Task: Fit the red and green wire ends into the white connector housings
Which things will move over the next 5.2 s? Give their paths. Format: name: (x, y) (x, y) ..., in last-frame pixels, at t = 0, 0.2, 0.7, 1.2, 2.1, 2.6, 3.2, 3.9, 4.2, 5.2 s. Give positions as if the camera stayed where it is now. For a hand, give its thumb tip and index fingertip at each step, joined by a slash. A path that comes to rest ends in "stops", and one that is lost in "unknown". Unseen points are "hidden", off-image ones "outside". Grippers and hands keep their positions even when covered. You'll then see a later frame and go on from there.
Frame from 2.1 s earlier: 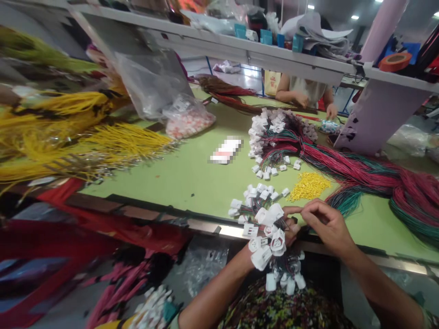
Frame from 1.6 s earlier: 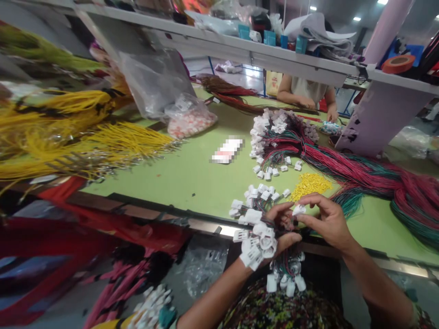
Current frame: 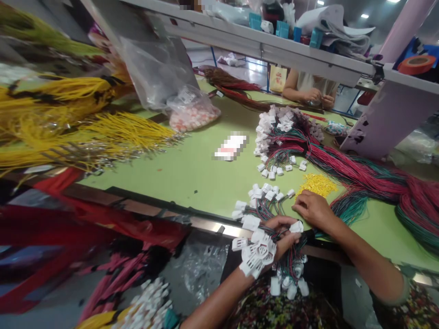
bunch of wires with white connectors: (258, 249) (254, 252) (254, 247) (256, 249) (259, 255) (256, 224) (278, 238) (264, 232) (267, 243) (253, 227)
white wired connector housing: (296, 228) (296, 231) (293, 225) (296, 223) (299, 228) (319, 281) hidden hidden hidden hidden
white wired connector housing: hidden hidden hidden hidden hidden hidden (308, 229) (306, 220) (307, 226) (288, 210)
left hand: (297, 233)/(295, 226) (297, 235)/(293, 230) (295, 229)/(292, 223) (298, 229)/(294, 219) (299, 231)/(301, 226) (293, 212)/(295, 214) (308, 232)/(308, 220) (304, 225)/(302, 216) (305, 231)/(304, 222) (291, 213)/(288, 206)
right hand: (295, 205)/(296, 209) (300, 204)/(296, 207) (293, 206)/(291, 208) (308, 226)/(299, 224) (302, 228)/(303, 223) (324, 280)/(313, 280) (307, 238)/(307, 228) (307, 227)/(303, 217) (311, 231)/(305, 220) (296, 206)/(293, 208)

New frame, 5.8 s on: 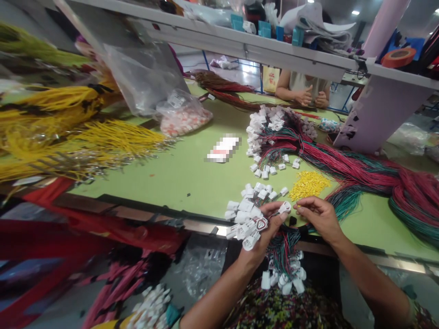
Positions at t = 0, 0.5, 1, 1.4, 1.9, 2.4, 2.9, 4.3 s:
bunch of wires with white connectors: (248, 225) (252, 222) (254, 224) (256, 235) (259, 241) (260, 244) (263, 248) (275, 256)
white wired connector housing: (285, 208) (286, 205) (287, 206) (292, 215) (294, 218) (296, 219) (297, 222) hidden
left hand: (286, 212)/(284, 204) (288, 209)/(287, 205) (289, 210)/(287, 205) (293, 218)/(292, 210) (295, 222)/(297, 215) (294, 223)/(296, 215) (298, 224)/(299, 217) (296, 232)/(301, 224)
right hand: (297, 209)/(296, 205) (297, 212)/(292, 209) (297, 211)/(294, 210) (303, 217)/(301, 217) (303, 220)/(300, 221) (303, 220)/(304, 215) (301, 221)/(303, 217) (302, 223)/(301, 222)

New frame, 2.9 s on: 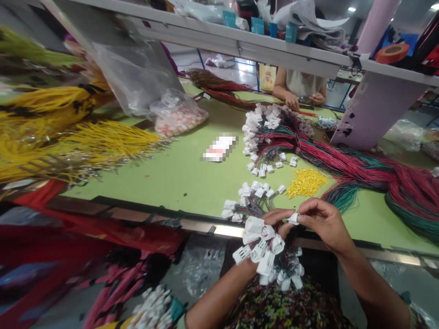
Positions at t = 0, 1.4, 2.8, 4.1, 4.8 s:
bunch of wires with white connectors: (261, 245) (272, 252) hidden (259, 243) (260, 247)
right hand: (298, 217)/(299, 213) (299, 220)/(298, 219) (294, 200)/(291, 203) (301, 219)/(292, 218) (297, 216)/(295, 214)

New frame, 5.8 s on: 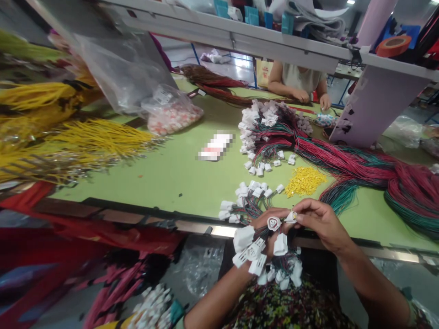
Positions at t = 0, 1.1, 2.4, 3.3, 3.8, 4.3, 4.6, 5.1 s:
bunch of wires with white connectors: hidden (256, 245) hidden (247, 233) (246, 231) (250, 243) (253, 248) (254, 251)
white wired connector housing: hidden hidden (297, 228) (287, 213) (285, 210) (289, 217) (290, 220) (291, 222)
right hand: (294, 217)/(293, 213) (293, 221)/(298, 216) (305, 226)/(299, 224) (297, 204)/(298, 205) (295, 214)/(292, 213) (299, 217)/(295, 218) (301, 221)/(294, 221) (301, 222)/(295, 223)

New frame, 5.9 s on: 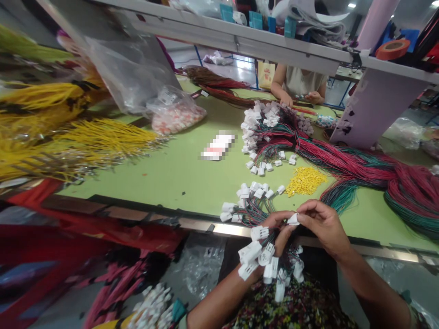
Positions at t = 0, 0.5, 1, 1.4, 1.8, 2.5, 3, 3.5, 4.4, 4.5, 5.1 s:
bunch of wires with white connectors: (259, 253) (252, 228) (272, 253) (260, 247) (249, 243) (248, 243) (246, 243) (250, 244) (248, 234) (252, 245) (254, 253)
white wired connector housing: (294, 219) (309, 272) (308, 263) stops
white wired connector housing: hidden hidden (302, 225) (296, 220) (288, 216) (287, 215) (284, 213) (288, 215) (288, 213) (290, 216) (291, 220)
left hand: (294, 223)/(293, 216) (288, 211)/(294, 212) (303, 234)/(302, 221) (297, 226)/(295, 217) (292, 222)/(290, 214) (290, 221)/(288, 213) (287, 218)/(284, 210) (290, 221)/(288, 213) (290, 218)/(288, 211) (293, 220)/(289, 215) (293, 224)/(292, 217)
right hand: (297, 217)/(297, 215) (314, 269)/(309, 273) (301, 228)/(300, 223) (309, 201)/(301, 196) (309, 204)/(295, 198) (303, 199)/(296, 198) (291, 204)/(287, 204) (295, 207)/(295, 209) (298, 215)/(293, 215) (301, 215)/(295, 216) (301, 222)/(291, 220)

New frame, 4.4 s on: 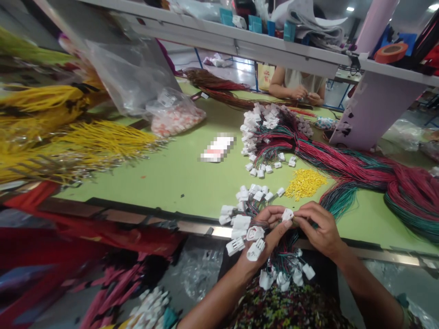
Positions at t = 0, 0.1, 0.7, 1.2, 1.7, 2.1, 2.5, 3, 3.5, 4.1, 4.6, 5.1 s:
bunch of wires with white connectors: (247, 238) (251, 248) (253, 256) (254, 259) (258, 263) (260, 259) (241, 225) (274, 231) (270, 235) (255, 235) (245, 228) (244, 228)
white wired connector housing: (287, 216) (290, 219) (291, 222) (292, 223) (292, 223) (295, 222) (315, 257) hidden hidden hidden hidden hidden
white wired connector housing: hidden hidden hidden hidden hidden hidden hidden hidden (297, 217) (290, 216) (284, 212) (283, 211)
left hand: (290, 220)/(287, 214) (292, 223)/(289, 217) (292, 227)/(292, 220) (291, 229)/(294, 220) (291, 229)/(293, 219) (294, 228)/(296, 217) (281, 208)/(282, 205) (299, 231)/(295, 243) (301, 226)/(293, 214) (288, 220)/(289, 215) (283, 213)/(283, 211) (284, 213)/(283, 210)
right hand: (298, 217)/(292, 218) (300, 217)/(295, 219) (301, 225)/(291, 223) (296, 223)/(296, 221) (296, 223)/(297, 220) (294, 223)/(298, 219) (310, 257)/(307, 261) (298, 230)/(291, 220) (298, 218)/(297, 211) (306, 202)/(304, 205) (303, 199)/(297, 201) (305, 204)/(300, 205)

